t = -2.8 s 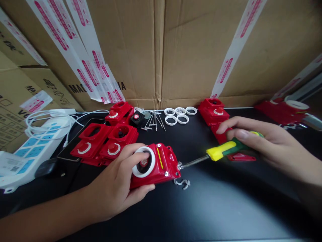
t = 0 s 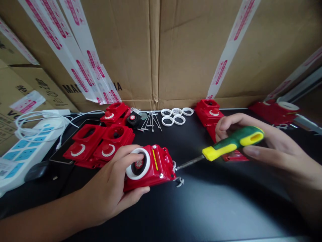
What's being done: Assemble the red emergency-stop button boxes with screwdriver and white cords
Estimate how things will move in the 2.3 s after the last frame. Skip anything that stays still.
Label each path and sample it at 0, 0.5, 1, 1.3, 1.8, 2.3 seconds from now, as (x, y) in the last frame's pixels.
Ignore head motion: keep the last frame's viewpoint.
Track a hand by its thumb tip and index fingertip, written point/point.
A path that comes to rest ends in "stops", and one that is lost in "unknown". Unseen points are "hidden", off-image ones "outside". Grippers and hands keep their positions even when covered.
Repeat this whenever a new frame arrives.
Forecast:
green and yellow screwdriver: (220, 149) (222, 141) (198, 153) (188, 162) (195, 153) (219, 201)
red button box with white ring and cord: (148, 167) (149, 167) (147, 173) (148, 172) (148, 173) (144, 176)
left hand: (139, 178)/(142, 156) (141, 178)/(144, 156) (145, 183)/(151, 169) (141, 176)/(148, 175) (140, 174)/(146, 181) (140, 178)/(142, 185)
right hand: (241, 143)/(222, 131) (225, 128)/(224, 124) (204, 141)/(203, 139) (197, 153)/(195, 149) (201, 140)/(201, 137) (174, 161)/(174, 165)

